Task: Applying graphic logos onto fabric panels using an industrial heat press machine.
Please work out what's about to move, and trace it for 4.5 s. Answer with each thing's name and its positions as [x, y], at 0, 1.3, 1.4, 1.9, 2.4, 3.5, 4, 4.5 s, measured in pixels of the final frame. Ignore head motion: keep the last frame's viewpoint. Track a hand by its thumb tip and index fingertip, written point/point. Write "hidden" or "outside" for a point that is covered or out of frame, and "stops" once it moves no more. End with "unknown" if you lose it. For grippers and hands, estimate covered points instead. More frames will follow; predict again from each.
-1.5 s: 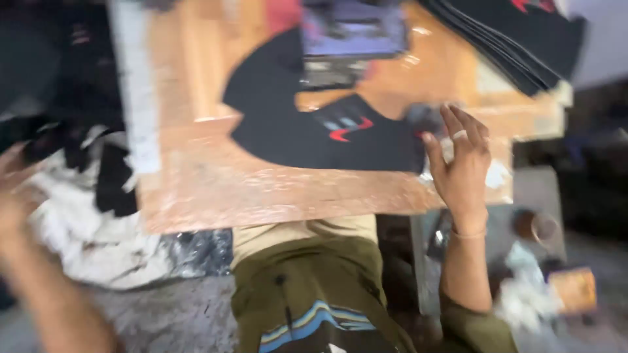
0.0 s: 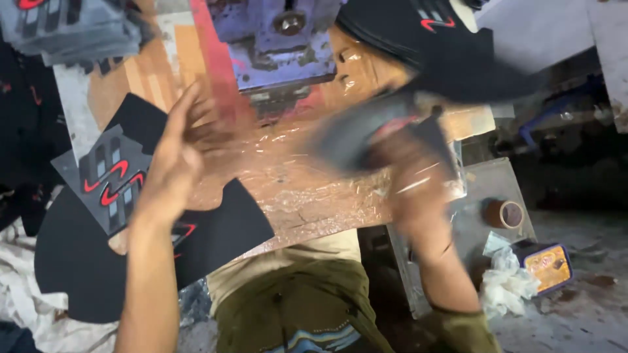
black fabric shoe panel: [93, 260] [93, 260] [93, 260] [93, 260] [93, 260] [93, 260] [93, 260] [107, 303]
black fabric shoe panel: [378, 132] [254, 167] [255, 171] [261, 161] [230, 172] [238, 170] stops
clear logo transfer sheet: [110, 181] [110, 181] [110, 181] [110, 181] [110, 181] [110, 181] [110, 181] [92, 254]
clear logo transfer sheet: hidden [437, 165] [437, 165] [491, 181] [250, 145] [264, 109] [267, 109] [256, 110]
left hand: [219, 159]/[204, 95] [269, 125]/[229, 79] [270, 123]/[233, 79] [277, 166]/[269, 125] [268, 165]/[254, 127] [272, 161]/[240, 112] [270, 161]/[240, 111] [79, 224]/[39, 204]
right hand: [399, 166]/[390, 147] [325, 109]/[337, 77] [331, 114]/[342, 84] [496, 198]/[499, 200] [284, 134]/[278, 121] [300, 106]/[304, 94] [302, 107]/[306, 93] [345, 191]/[347, 182]

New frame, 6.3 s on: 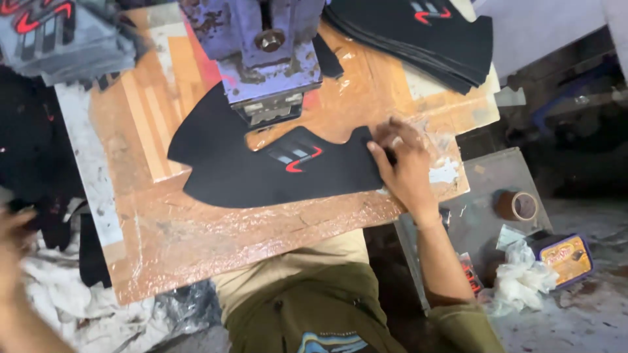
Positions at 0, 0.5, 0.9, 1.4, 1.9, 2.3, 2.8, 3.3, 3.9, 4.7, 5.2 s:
black fabric shoe panel: [240, 167] [246, 175] [114, 278] [126, 235] [96, 290] stops
black fabric shoe panel: [417, 24] [417, 24] outside outside [264, 189] [266, 193] [248, 171] [254, 163] [220, 174] [224, 175] [229, 167]
clear logo transfer sheet: hidden hidden [110, 209] [100, 211] [94, 219] stops
clear logo transfer sheet: [417, 142] [425, 158] [425, 158] [425, 158] [425, 158] [425, 158] [425, 158] [478, 173] [266, 126] [268, 110] [269, 108]
left hand: [40, 200]/[16, 175] [235, 101]/[218, 95] [92, 229]/[59, 231] [224, 191]/[192, 153] [248, 187]/[227, 135] [272, 174]/[239, 117] [263, 126]/[227, 82] [272, 167]/[258, 124] [266, 166]/[243, 126] [266, 161]/[237, 117] [267, 162]/[240, 118]
right hand: [373, 145]/[378, 136] [423, 61]/[428, 40] [412, 41]/[412, 24] [425, 26]/[425, 12] [328, 258]/[318, 239] [323, 153]/[327, 108] [317, 106]/[326, 74] [492, 186]/[492, 193] [289, 116]/[286, 102] [301, 106]/[302, 91] [301, 107]/[302, 92]

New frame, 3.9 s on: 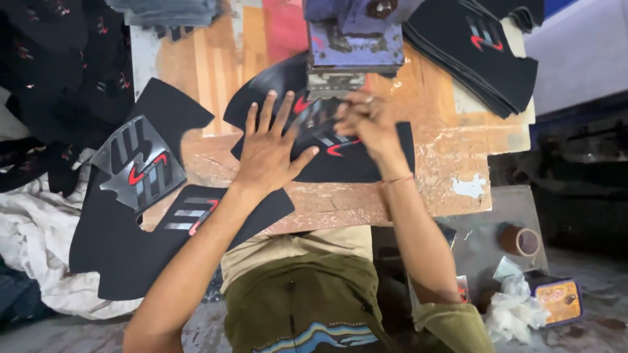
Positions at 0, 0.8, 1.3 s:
black fabric shoe panel: [275, 147] [283, 145] [293, 137]
clear logo transfer sheet: [316, 115] [322, 100] [324, 98]
right hand: [342, 109]/[341, 96] [356, 103]/[360, 89] [356, 103]/[359, 90]

